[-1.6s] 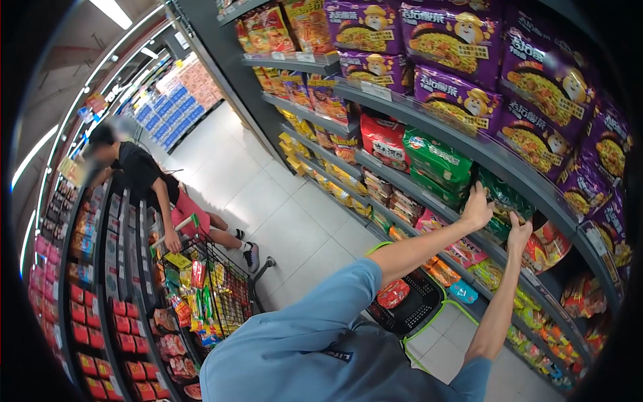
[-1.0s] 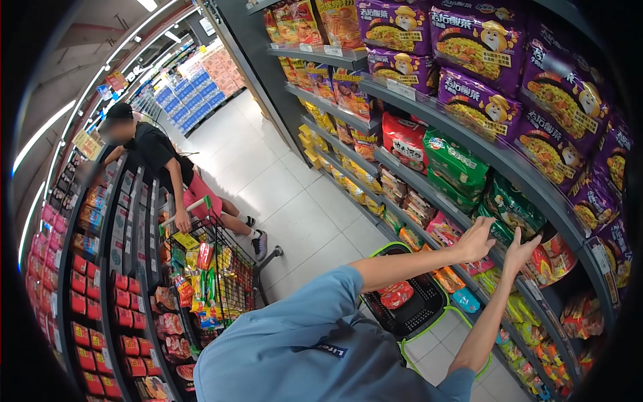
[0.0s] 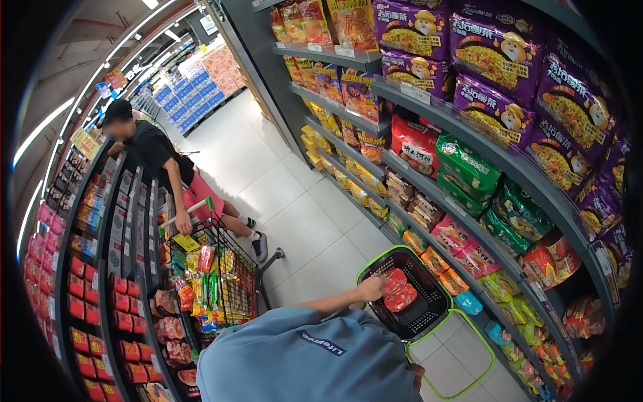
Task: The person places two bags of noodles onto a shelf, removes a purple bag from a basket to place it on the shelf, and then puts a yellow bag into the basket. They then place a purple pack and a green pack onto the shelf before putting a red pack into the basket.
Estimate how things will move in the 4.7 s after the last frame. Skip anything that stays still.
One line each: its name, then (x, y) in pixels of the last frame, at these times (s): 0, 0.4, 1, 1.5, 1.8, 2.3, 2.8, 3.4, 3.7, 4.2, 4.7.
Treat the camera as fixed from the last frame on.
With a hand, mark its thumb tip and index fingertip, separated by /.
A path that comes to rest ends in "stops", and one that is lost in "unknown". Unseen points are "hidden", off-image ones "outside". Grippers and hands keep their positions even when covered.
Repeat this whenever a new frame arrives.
red noodle multipack: (401, 298) (401, 298) (401, 298) (401, 298) (401, 298) (401, 298) (404, 297) (420, 306) (428, 316) (453, 334) outside
left hand: (386, 291)/(386, 285) (363, 291)/(363, 287) (359, 303)/(360, 302) (365, 305)/(366, 304) (352, 306)/(350, 303) (382, 294)/(381, 290) (381, 293)/(381, 290) (401, 285)/(397, 294) (419, 279)/(429, 297) (439, 289)/(457, 300) (496, 361)/(507, 374)
right hand: (412, 364)/(409, 366) (407, 351)/(408, 350) (341, 383)/(339, 382) (389, 379)/(389, 375) (392, 370)/(392, 368) (400, 321)/(401, 321) (391, 298)/(392, 304) (422, 323)/(419, 323) (443, 339)/(443, 329) (454, 387)/(457, 373) outside

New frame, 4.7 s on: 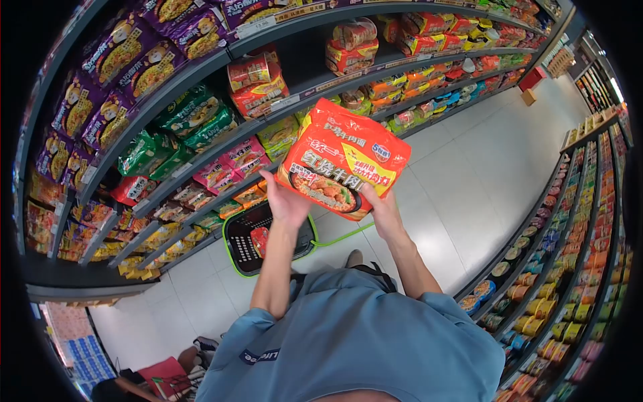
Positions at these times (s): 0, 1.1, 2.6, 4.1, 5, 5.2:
red noodle multipack: (344, 159) (311, 60) (309, 66) stops
left hand: (265, 169)/(302, 152) (304, 76)/(295, 70) (306, 227)/(291, 226) (265, 277)/(259, 277) (265, 253)/(262, 256) (274, 253)/(268, 258)
right hand: (364, 186)/(363, 172) (328, 66)/(331, 55) (408, 217)/(407, 218) (355, 234)/(354, 235) (313, 284)/(318, 287) (309, 285)/(314, 287)

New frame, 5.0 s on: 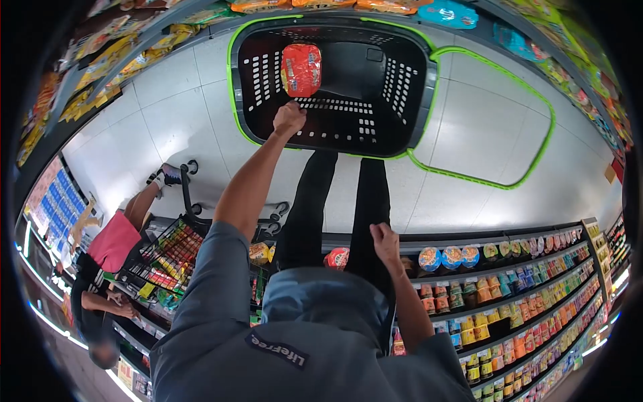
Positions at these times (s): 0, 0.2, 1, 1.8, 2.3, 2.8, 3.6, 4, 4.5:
red noodle multipack: (301, 70) (301, 70) (296, 74) (432, 386) outside outside (537, 390) (557, 350) (593, 303)
left hand: (305, 110)/(297, 110) (317, 105)/(302, 105) (311, 92)/(308, 95) outside unknown
right hand: (374, 226)/(378, 231) (368, 222)/(372, 228) (395, 199)/(399, 197) (503, 301)/(450, 304) outside outside (546, 375)/(539, 379) (566, 338)/(565, 337) (590, 285)/(593, 279)

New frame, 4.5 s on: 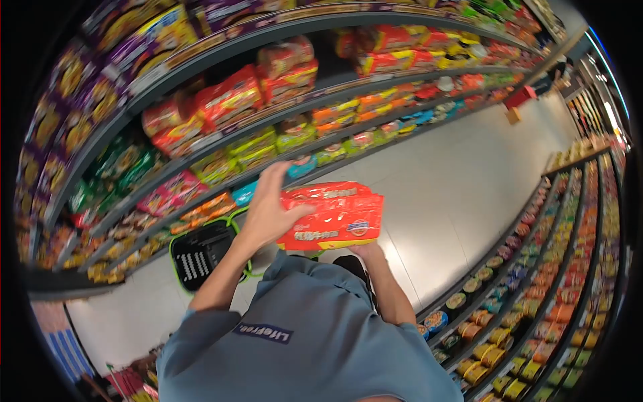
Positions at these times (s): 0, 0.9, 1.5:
red noodle multipack: (332, 216) (388, 151) (384, 120)
left hand: (309, 208)/(289, 164) (375, 137)/(375, 139) (373, 107)/(373, 109)
right hand: (365, 214)/(346, 209) (408, 150)/(388, 152) (416, 108)/(393, 117)

